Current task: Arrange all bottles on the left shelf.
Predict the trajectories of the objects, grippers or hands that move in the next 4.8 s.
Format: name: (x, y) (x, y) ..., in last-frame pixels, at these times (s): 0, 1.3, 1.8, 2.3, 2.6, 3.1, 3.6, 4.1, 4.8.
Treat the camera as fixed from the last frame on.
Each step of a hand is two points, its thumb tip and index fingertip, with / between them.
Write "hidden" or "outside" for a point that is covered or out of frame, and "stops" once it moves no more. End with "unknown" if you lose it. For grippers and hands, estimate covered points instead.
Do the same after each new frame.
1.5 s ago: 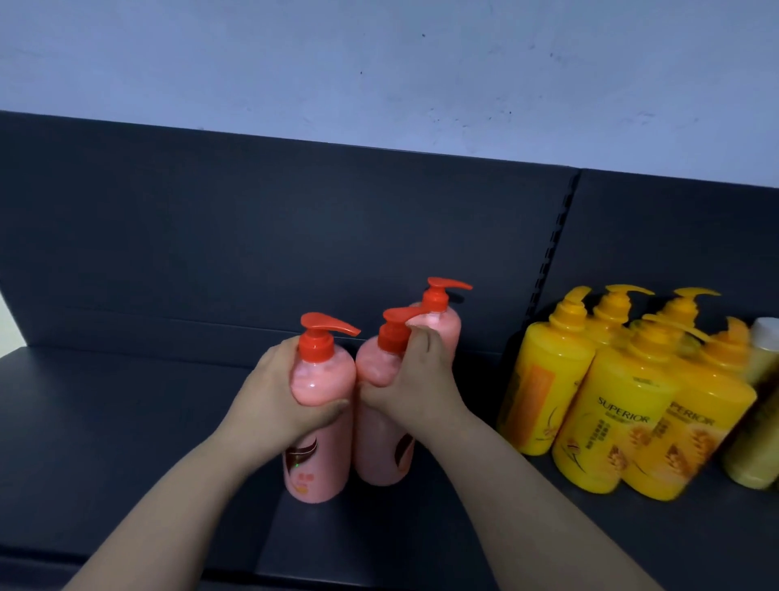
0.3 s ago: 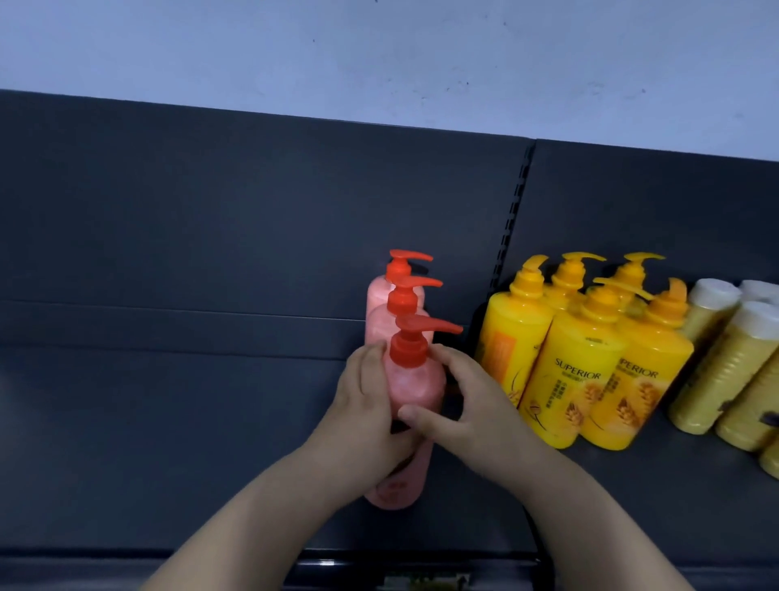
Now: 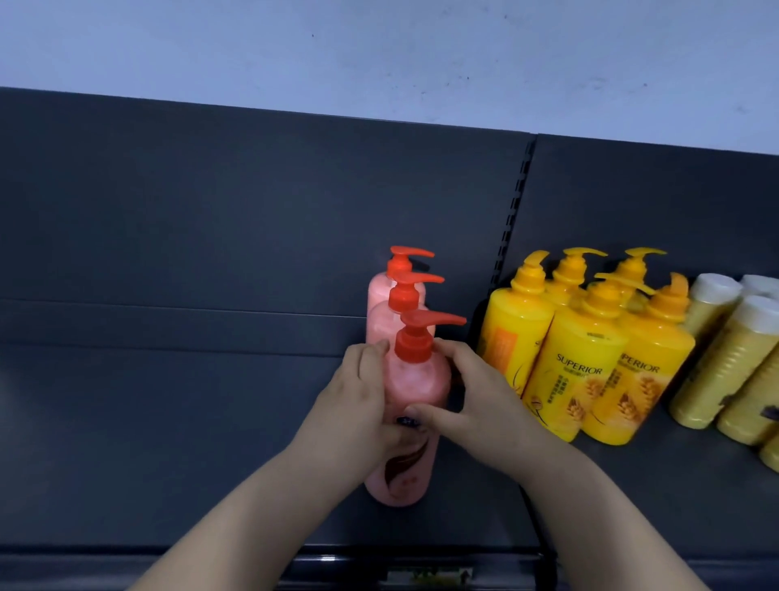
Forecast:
yellow pump bottle: (576, 367) (576, 367) (576, 367) (576, 367) (576, 367) (606, 365) (694, 382) (754, 373) (754, 373)
orange-yellow pump bottle: (640, 369) (640, 369) (640, 369) (640, 369) (640, 369) (635, 366) (659, 389) stops
yellow pump bottle: (512, 333) (512, 333) (512, 333) (512, 333) (512, 333) (512, 333) (512, 333) (517, 337) (552, 351)
left hand: (425, 431)/(390, 331) (592, 464)/(534, 358) (671, 520)/(616, 413) (617, 399)/(583, 331) (608, 371)/(569, 316) (646, 363)/(569, 307) (666, 402)/(605, 330) (560, 331)/(506, 290) (579, 356)/(559, 302)
right hand: (400, 409)/(414, 335) (607, 462)/(593, 354) (704, 530)/(663, 409) (668, 383)/(664, 304) (695, 324)/(689, 260) (635, 360)/(647, 307) (703, 397)/(667, 322) (616, 317)/(620, 285) (680, 307)/(672, 289)

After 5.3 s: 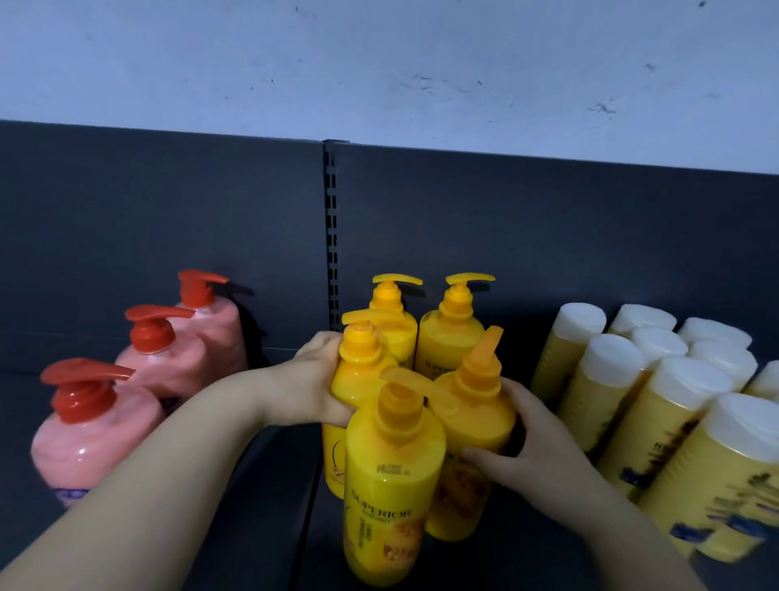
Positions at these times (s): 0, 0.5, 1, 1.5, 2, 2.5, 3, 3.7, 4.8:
yellow pump bottle: (391, 487) (391, 487) (391, 487) (415, 516) (435, 493) (429, 482) stops
orange-yellow pump bottle: (467, 439) (465, 416) (462, 407) (471, 385) stops
yellow pump bottle: (357, 402) (370, 399) (379, 387) (375, 378) stops
left hand: (366, 422)/(370, 337) (367, 418)/(380, 354) (371, 409)/(366, 339) (405, 528)/(398, 416) (450, 505)/(409, 394) (391, 564)/(381, 457) outside/(460, 492) outside/(727, 498) (718, 389)/(690, 313)
right hand: (457, 453)/(475, 373) (452, 424)/(479, 358) (456, 426)/(479, 357) (400, 531)/(423, 401) (439, 484)/(451, 382) (429, 506)/(449, 404) outside/(457, 500) outside outside/(771, 321)

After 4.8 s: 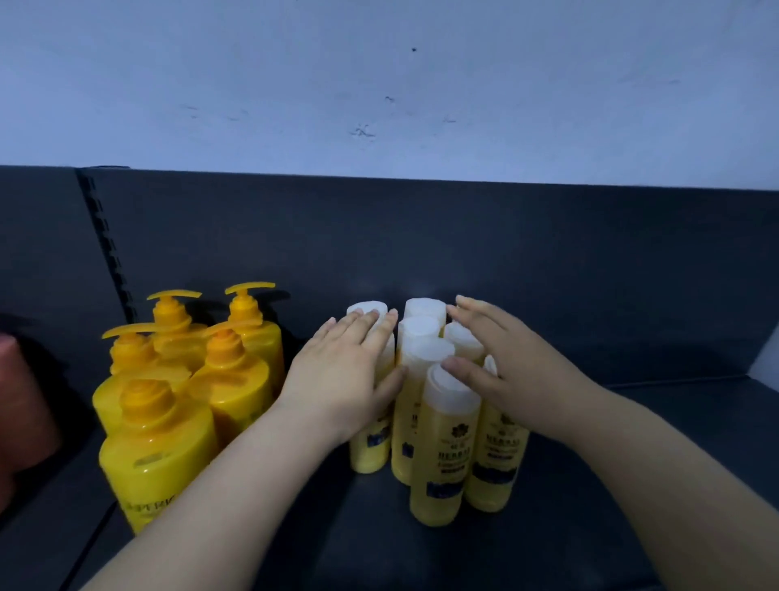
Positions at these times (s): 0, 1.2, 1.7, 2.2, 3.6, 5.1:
yellow bottle with white cap: (444, 445) (444, 445) (444, 445) (444, 445) (402, 456) (525, 434)
yellow bottle with white cap: (499, 445) (499, 445) (499, 445) (499, 445) (470, 443) (593, 422)
yellow bottle with white cap: (371, 408) (371, 408) (371, 408) (379, 394) (432, 353) (432, 353)
yellow bottle with white cap: (463, 341) (463, 341) (463, 341) (467, 346) (485, 341) (485, 341)
yellow bottle with white cap: (366, 317) (388, 316) stops
left hand: (409, 359)/(397, 297) (393, 322)/(391, 286) (394, 323)/(389, 279) (392, 332)/(379, 311) (432, 413)/(418, 361) (530, 365)/(506, 340)
right hand: (439, 355)/(440, 297) (438, 320)/(428, 306) (434, 313)/(425, 296) (455, 350)/(440, 319) (452, 426)/(427, 359) (525, 339)/(500, 308)

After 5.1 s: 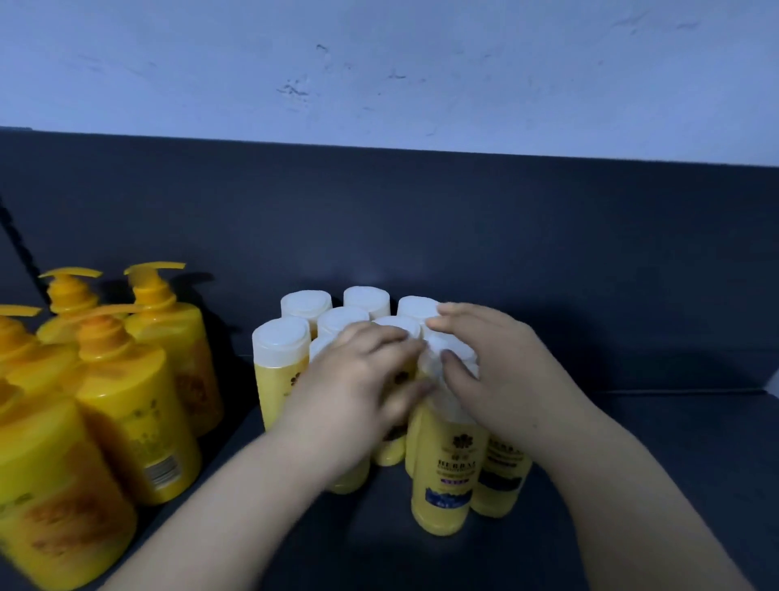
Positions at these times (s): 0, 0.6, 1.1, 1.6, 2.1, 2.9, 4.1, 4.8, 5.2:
yellow bottle with white cap: (503, 457) (455, 453) stops
yellow bottle with white cap: (282, 372) (281, 398) (282, 396) (283, 395) (297, 391) (299, 391) (299, 392) (300, 386) (308, 324)
yellow bottle with white cap: (343, 324) (343, 324) (343, 324) (341, 327) (375, 366) (384, 365) stops
yellow bottle with white cap: (394, 396) (388, 394) (407, 374) (388, 382) stops
yellow bottle with white cap: (306, 310) (306, 310) (306, 310) (306, 310) (306, 310) (324, 306) (311, 299) stops
left hand: (433, 380)/(424, 345) (295, 344)/(289, 305) (294, 345)/(287, 305) (294, 346)/(288, 308) (304, 347)/(307, 307) (326, 305)/(320, 295) (307, 363)/(338, 307) (315, 342)/(338, 298) (366, 384)/(372, 327)
right hand: (438, 346)/(417, 306) (386, 364)/(375, 320) (416, 346)/(415, 312) (350, 326)/(310, 314) (365, 341)/(351, 320) (341, 307)/(371, 296) (360, 345)/(354, 317) (365, 347)/(356, 304) (377, 340)/(370, 306)

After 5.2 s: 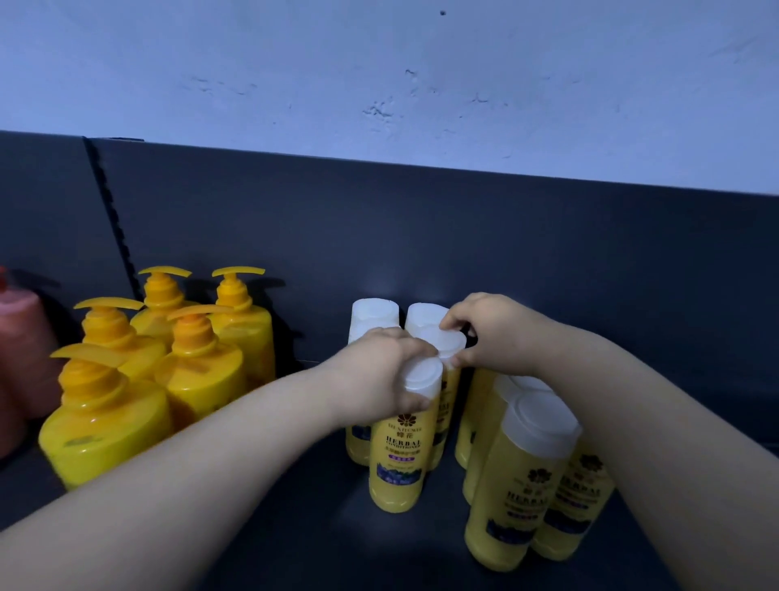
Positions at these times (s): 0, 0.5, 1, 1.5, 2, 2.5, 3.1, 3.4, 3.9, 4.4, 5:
yellow bottle with white cap: (520, 483) (517, 491) (504, 495) (486, 502) (430, 439) (425, 434) (462, 404) stops
yellow bottle with white cap: (576, 494) (576, 494) (576, 494) (576, 494) (576, 494) (576, 494) (611, 505) (606, 494) (597, 494) (557, 520) (435, 499)
yellow bottle with white cap: (491, 433) (491, 433) (491, 433) (491, 433) (491, 433) (491, 433) (541, 458) (540, 462) (535, 469) (474, 515) (361, 489)
yellow bottle with white cap: (405, 435) (369, 427) (368, 428) (365, 429) (366, 427) (368, 428) (369, 365) stops
yellow bottle with white cap: (444, 390) (433, 343) stops
left hand: (435, 404)/(441, 346) (392, 396)/(405, 334) (393, 391)/(404, 327) (389, 394)/(395, 324) (382, 389)/(397, 320) (374, 388)/(398, 317) (502, 372)/(530, 324) (523, 400)/(544, 354) (560, 428)/(548, 370) (494, 461)/(492, 382) (379, 441)/(380, 360)
right hand: (445, 360)/(437, 324) (515, 471)/(486, 400) (504, 446)/(467, 408) (470, 476)/(437, 427) (429, 419)/(402, 364) (439, 408)/(425, 357) (523, 401)/(531, 336) (563, 423)/(579, 356) (563, 435)/(569, 382) (520, 502)/(501, 407) (405, 472)/(397, 373)

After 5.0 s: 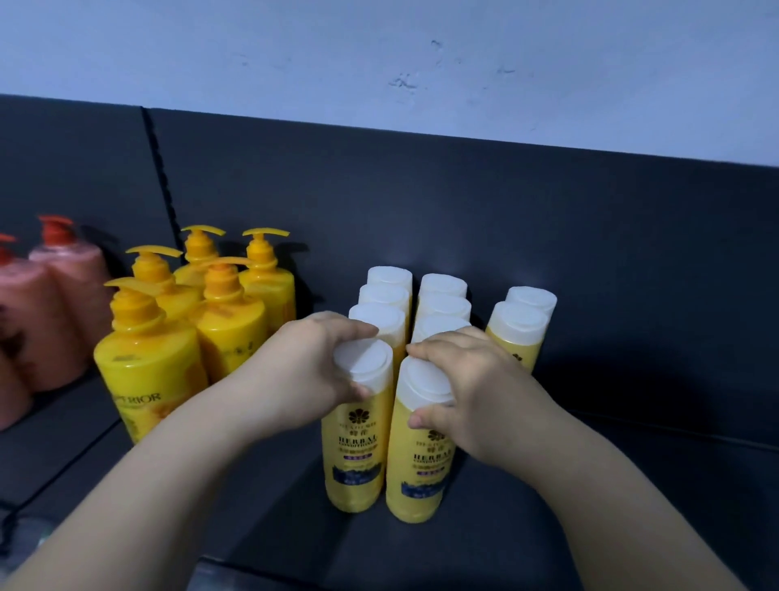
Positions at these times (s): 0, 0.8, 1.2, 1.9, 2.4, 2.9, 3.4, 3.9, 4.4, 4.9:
yellow bottle with white cap: (424, 441) (423, 433) (428, 338) stops
yellow bottle with white cap: (514, 339) (514, 339) (502, 379) (505, 379) (523, 410) (493, 502) (347, 520) (331, 477) (335, 472) (330, 486)
yellow bottle with white cap: (532, 303) (532, 303) (528, 308) (534, 325) (552, 342) (556, 478) (426, 526) (403, 491) (407, 491) (411, 492)
left hand: (376, 383)/(384, 312) (385, 375)/(398, 315) (533, 323)/(514, 311) (549, 354)/(520, 305) (564, 392)/(547, 344) (549, 490)/(526, 424) (373, 511)/(371, 438) (363, 460)/(376, 365) (378, 426)/(368, 354) (389, 432)/(387, 337)
right hand: (396, 410)/(398, 325) (403, 406)/(400, 325) (529, 299)/(513, 274) (538, 316)/(520, 290) (538, 353)/(540, 324) (544, 451)/(541, 390) (411, 505)/(415, 423) (396, 447)/(399, 358) (405, 451)/(407, 357) (457, 371)/(483, 336)

